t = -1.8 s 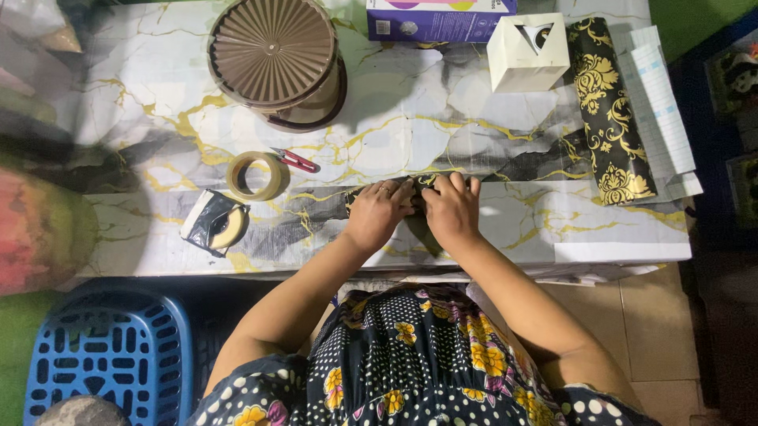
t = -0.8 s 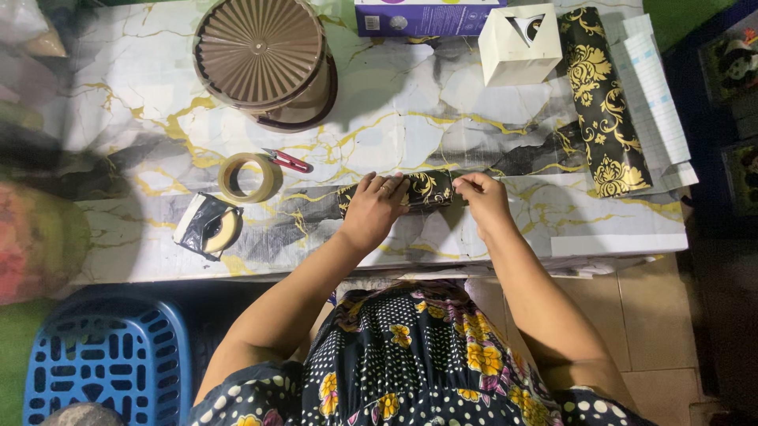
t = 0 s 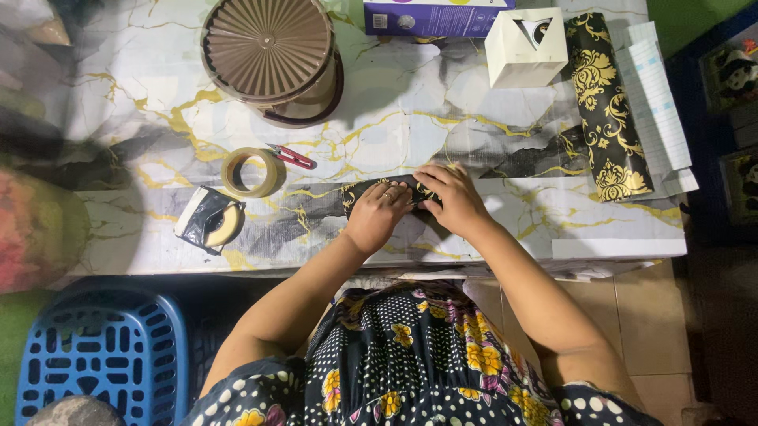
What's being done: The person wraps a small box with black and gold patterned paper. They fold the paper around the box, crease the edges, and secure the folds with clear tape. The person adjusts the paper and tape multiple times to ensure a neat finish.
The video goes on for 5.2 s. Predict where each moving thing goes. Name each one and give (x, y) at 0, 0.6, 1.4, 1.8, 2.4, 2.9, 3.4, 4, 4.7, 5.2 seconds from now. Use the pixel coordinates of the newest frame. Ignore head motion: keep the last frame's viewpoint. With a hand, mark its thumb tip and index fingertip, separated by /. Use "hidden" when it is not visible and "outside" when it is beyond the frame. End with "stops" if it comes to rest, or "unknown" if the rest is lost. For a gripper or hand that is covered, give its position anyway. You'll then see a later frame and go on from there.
small box wrapped in black and gold paper: (403, 193) (404, 199) (402, 200) (400, 201) (359, 196) (349, 197) (345, 196) (344, 196) (352, 199) (353, 199)
left hand: (409, 208)/(409, 190) (394, 217)/(398, 186) (389, 220)/(398, 205) (401, 216)/(407, 190) (361, 214)/(363, 194) (354, 212)/(358, 191) (352, 211)/(357, 192) (354, 209)/(356, 191) (357, 213)/(353, 204) (359, 213)/(353, 206)
right hand: (424, 205)/(417, 175) (419, 214)/(415, 191) (417, 215)/(413, 205) (424, 211)/(420, 210) (380, 202)/(375, 201) (354, 116)/(352, 112) (336, 65)/(338, 70) (356, 99)/(358, 96) (377, 195)/(383, 192) (375, 195)/(381, 193)

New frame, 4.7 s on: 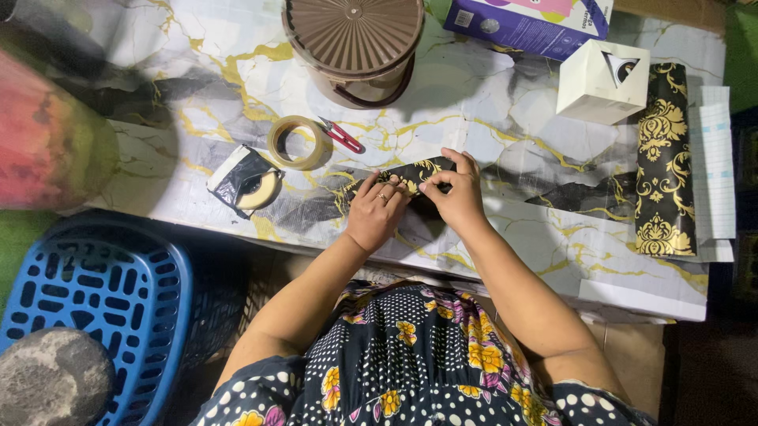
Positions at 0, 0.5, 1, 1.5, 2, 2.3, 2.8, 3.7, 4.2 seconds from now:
small box wrapped in black and gold paper: (400, 186) (401, 187) (401, 187) (404, 187) (399, 182) (401, 183) (410, 181) (416, 196) (412, 189)
left hand: (405, 200)/(403, 190) (407, 201)/(403, 193) (402, 205)/(414, 192) (399, 205)/(411, 195) (402, 203)/(403, 193) (411, 202)/(407, 167) (413, 197)/(400, 168) (415, 197)/(405, 163) (413, 203)/(396, 153)
right hand: (423, 188)/(431, 187) (420, 188)/(426, 188) (419, 192)/(434, 188) (439, 186)/(445, 175) (443, 209)/(421, 186) (462, 217)/(466, 194) (446, 217)/(455, 197) (423, 198)/(444, 174) (426, 207)/(454, 177)

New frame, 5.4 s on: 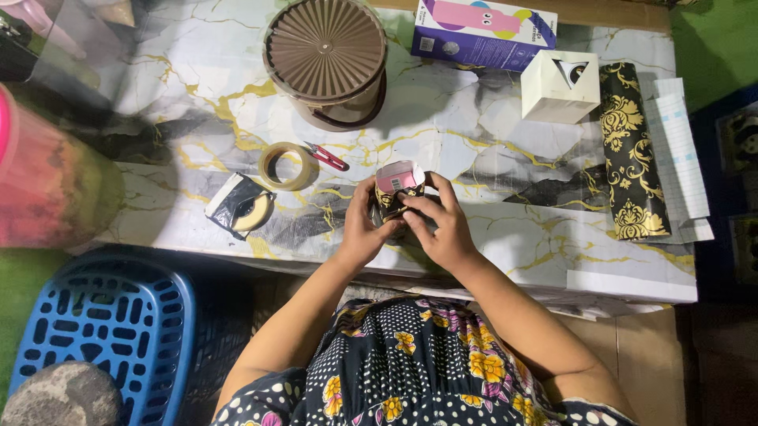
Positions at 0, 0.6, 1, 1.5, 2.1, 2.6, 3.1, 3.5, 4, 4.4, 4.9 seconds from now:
left hand: (403, 221)/(381, 176) (408, 222)/(386, 177) (394, 207)/(382, 176) (379, 190)/(386, 168) (404, 219)/(368, 171) (405, 221)/(406, 199) (405, 221)/(404, 197) (403, 221)/(404, 199) (404, 223)/(403, 201) (405, 224)/(405, 203) (406, 224)/(400, 187)
right hand: (408, 217)/(407, 199) (409, 190)/(408, 172) (408, 191)/(407, 176) (407, 192)/(410, 176) (413, 190)/(413, 176) (423, 196)/(412, 184) (427, 186)/(424, 167) (410, 185)/(405, 169) (413, 192)/(406, 184) (412, 197)/(405, 188) (416, 212)/(414, 201)

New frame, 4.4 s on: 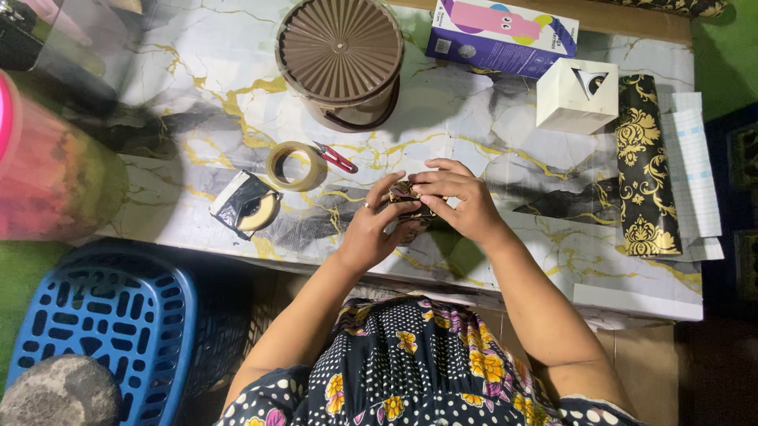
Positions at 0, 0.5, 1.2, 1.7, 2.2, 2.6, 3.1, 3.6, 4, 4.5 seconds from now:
left hand: (415, 226)/(416, 205) (416, 227)/(412, 190) (420, 226)/(425, 183) (420, 225)/(426, 193) stops
right hand: (423, 200)/(416, 190) (427, 216)/(426, 204) (443, 193)/(439, 174) (451, 188)/(446, 182) (440, 191)/(436, 188) (432, 182)/(438, 191) (452, 179)/(447, 187) (445, 183)/(440, 176) (432, 180)/(445, 181) (452, 179)/(446, 183)

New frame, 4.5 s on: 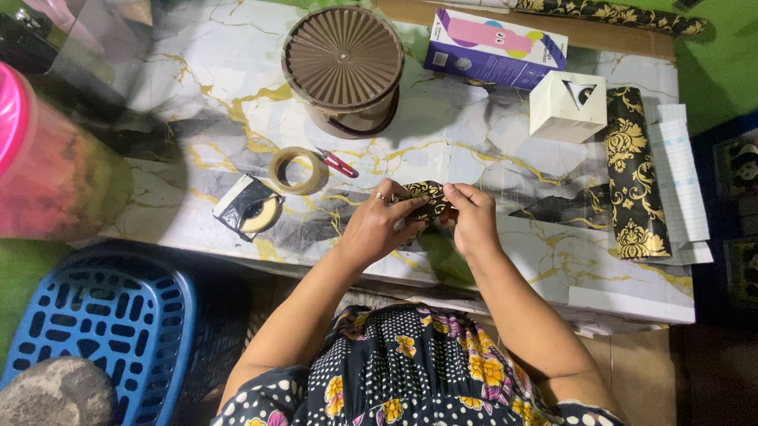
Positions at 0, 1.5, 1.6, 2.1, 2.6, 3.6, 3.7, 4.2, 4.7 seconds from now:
small box wrapped in black and gold paper: (424, 205) (412, 209) (412, 209) (411, 214) (411, 212) (427, 212) (426, 209) (421, 205) (417, 204)
left hand: (421, 227)/(424, 198) (380, 193)/(386, 198) (376, 196)/(385, 202) (393, 196)/(392, 204) (401, 204)/(399, 204) (427, 239)/(416, 207) (425, 233)/(412, 204) (424, 230)/(418, 203) (421, 234)/(419, 200)
right hand: (449, 187)/(443, 191) (408, 228)/(414, 202) (410, 228)/(415, 202) (410, 239)/(408, 213) (414, 236)/(414, 210) (434, 231)/(449, 181) (436, 225)/(452, 173) (434, 196)/(430, 186) (430, 188)/(428, 175)

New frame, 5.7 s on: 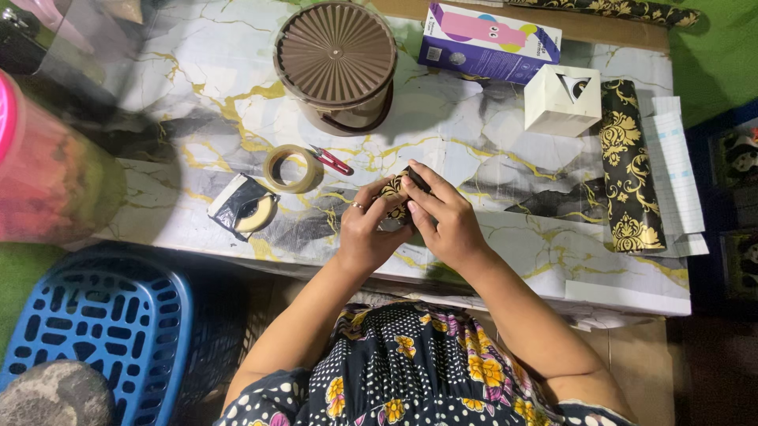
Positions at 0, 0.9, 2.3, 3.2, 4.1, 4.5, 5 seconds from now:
small box wrapped in black and gold paper: (400, 200) (399, 201) (396, 201) (420, 214) stops
left hand: (408, 223)/(402, 193) (411, 221)/(406, 193) (408, 217)/(393, 190) (406, 232)/(415, 203) (426, 222)/(422, 218) (427, 217)/(421, 180) (421, 211)/(423, 189)
right hand: (413, 205)/(405, 179) (433, 199)/(416, 172) (402, 244)/(413, 192) (424, 240)/(435, 198) (425, 243)/(438, 203) (438, 243)/(436, 210) (430, 246)/(430, 220)

